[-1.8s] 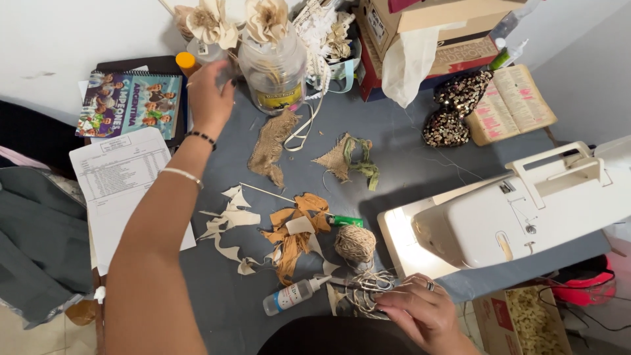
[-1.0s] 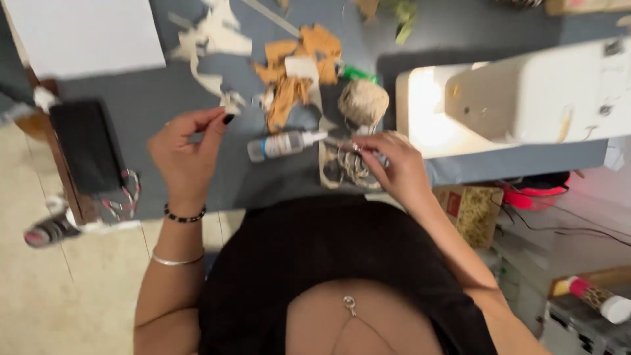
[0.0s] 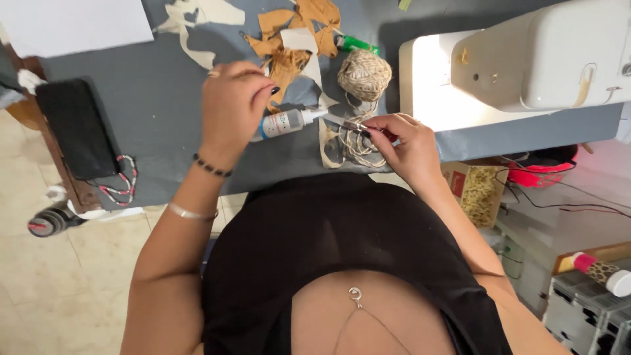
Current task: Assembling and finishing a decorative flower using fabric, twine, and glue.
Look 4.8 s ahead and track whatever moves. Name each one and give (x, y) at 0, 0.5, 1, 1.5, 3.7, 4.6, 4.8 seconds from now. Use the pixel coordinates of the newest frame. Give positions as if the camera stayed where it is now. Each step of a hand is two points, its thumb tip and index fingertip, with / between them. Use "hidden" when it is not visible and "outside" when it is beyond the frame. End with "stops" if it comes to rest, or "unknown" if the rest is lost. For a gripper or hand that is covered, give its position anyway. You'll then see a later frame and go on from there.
short piece of twine: hidden (279, 45) (244, 69) (283, 98) hidden outside outside
left hand: (273, 84)/(275, 85) (243, 33)/(253, 46) outside/(180, 8) (248, 99)/(263, 84) outside outside outside
right hand: (368, 131)/(364, 124) (295, 65)/(281, 56) (328, 46)/(329, 58) (311, 100)/(306, 84) outside outside outside

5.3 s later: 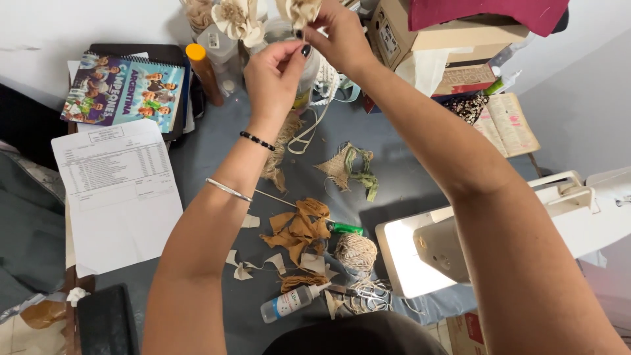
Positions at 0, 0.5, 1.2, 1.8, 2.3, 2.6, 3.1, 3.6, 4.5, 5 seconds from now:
cream fabric flower on a wooden stick: (301, 12) outside (411, 345) outside outside outside outside outside outside outside
short piece of twine: (322, 89) (354, 102) hidden hidden outside outside outside outside hidden hidden
left hand: (301, 51)/(306, 44) (365, 59)/(373, 38) outside outside outside outside outside outside outside outside
right hand: (303, 28)/(298, 24) (372, 34)/(368, 24) outside outside outside outside outside outside outside outside

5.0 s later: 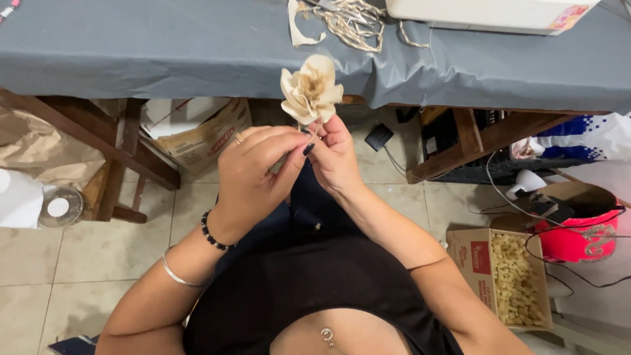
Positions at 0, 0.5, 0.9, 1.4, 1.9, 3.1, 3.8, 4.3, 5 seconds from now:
cream fabric flower on a wooden stick: (311, 95) (293, 21) outside outside outside outside outside (265, 26) (268, 51)
short piece of twine: hidden (290, 66) (258, 3) (250, 6) outside outside outside hidden hidden
left hand: (304, 144)/(307, 140) (293, 81)/(294, 79) outside outside outside outside outside (261, 61)/(266, 42) (269, 72)/(264, 65)
right hand: (308, 133)/(309, 118) (293, 84)/(296, 65) (273, 11)/outside (268, 16)/outside (268, 3)/outside (275, 25)/outside (271, 27)/outside (278, 69)/(298, 26) (275, 88)/(293, 63)

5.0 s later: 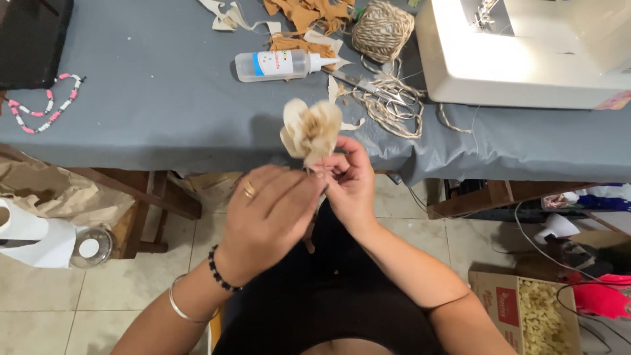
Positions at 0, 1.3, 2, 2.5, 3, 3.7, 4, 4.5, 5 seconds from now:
cream fabric flower on a wooden stick: (311, 132) (285, 93) (276, 95) (277, 97) (276, 86) (270, 87) (265, 84) (274, 86) (274, 86)
short piece of twine: hidden (290, 118) (284, 121) (287, 117) (280, 117) (276, 115) (275, 115) (282, 123) (285, 140)
left hand: (321, 186)/(318, 181) (278, 112)/(281, 119) (268, 119)/(276, 120) (273, 116)/(278, 122) (269, 105)/(274, 109) (265, 124)/(273, 123) (271, 129)/(280, 129) (258, 138)/(268, 130) (254, 167)/(264, 154)
right hand: (315, 169)/(334, 142) (302, 142)/(295, 135) (294, 138)/(284, 133) (314, 127)/(300, 121) (278, 118)/(288, 127) (276, 137)/(285, 116) (272, 133)/(278, 124) (300, 128)/(297, 124) (300, 154)/(296, 145)

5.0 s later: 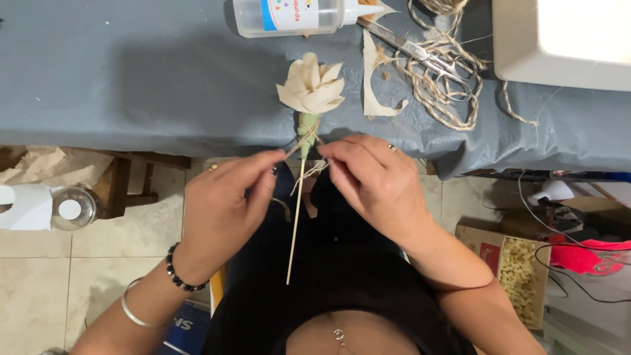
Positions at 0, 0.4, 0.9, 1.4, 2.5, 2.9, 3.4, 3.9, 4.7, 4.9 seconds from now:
cream fabric flower on a wooden stick: (311, 91) (301, 102) (303, 166) (374, 201) (368, 268) (364, 259) (369, 261) (370, 254) (381, 269) (379, 268)
short piece of twine: (310, 138) (311, 148) (314, 197) hidden (360, 269) (359, 263) (371, 254) (369, 257) (369, 275) (369, 296)
left hand: (268, 170)/(282, 154) (271, 164)/(280, 159) (296, 200)/(312, 197) (343, 208)/(363, 195) (310, 273)/(319, 261) (327, 280)/(329, 273) (382, 310)/(351, 270) (344, 282)/(347, 273) (342, 267)/(350, 261) (344, 267)/(351, 258)
right hand: (329, 159)/(326, 148) (339, 169)/(334, 164) (330, 195)/(329, 187) (370, 218)/(369, 210) (348, 266)/(363, 257) (352, 261)/(362, 249) (356, 258)/(370, 256) (354, 258)/(365, 246) (374, 290)/(385, 288) (374, 308)/(377, 304)

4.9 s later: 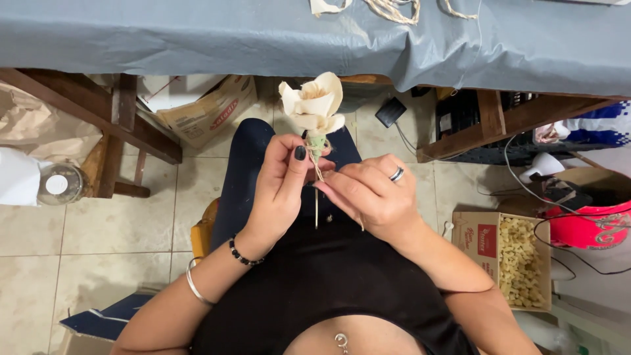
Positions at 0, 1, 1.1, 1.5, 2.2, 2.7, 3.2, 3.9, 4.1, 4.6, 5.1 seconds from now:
cream fabric flower on a wooden stick: (313, 108) (316, 117) (317, 115) (316, 116) (321, 117) (324, 117) (320, 120) (311, 129) (312, 126) (332, 144) (329, 134)
short piece of twine: (317, 168) (344, 151) (342, 152) (330, 159) (333, 155) (334, 160) (339, 157) (328, 171) (328, 172) (341, 160) (354, 149)
left hand: (297, 152)/(306, 150) (297, 149)/(305, 149) (298, 149)/(305, 149) (303, 151)/(308, 151) (303, 155)/(310, 155) (307, 157)/(313, 160) (299, 154)/(309, 157) (294, 154)/(307, 150) (294, 152)/(307, 149) (309, 166)/(319, 161) (308, 157)/(318, 159)
right hand: (323, 180)/(327, 175) (363, 154)/(374, 142) (361, 153)/(361, 146) (330, 160)/(332, 153) (337, 148)/(342, 148) (338, 152)/(341, 152) (352, 155)/(353, 153) (333, 174)/(332, 169) (336, 178)/(335, 173) (336, 154)/(340, 149) (327, 157)/(324, 145)

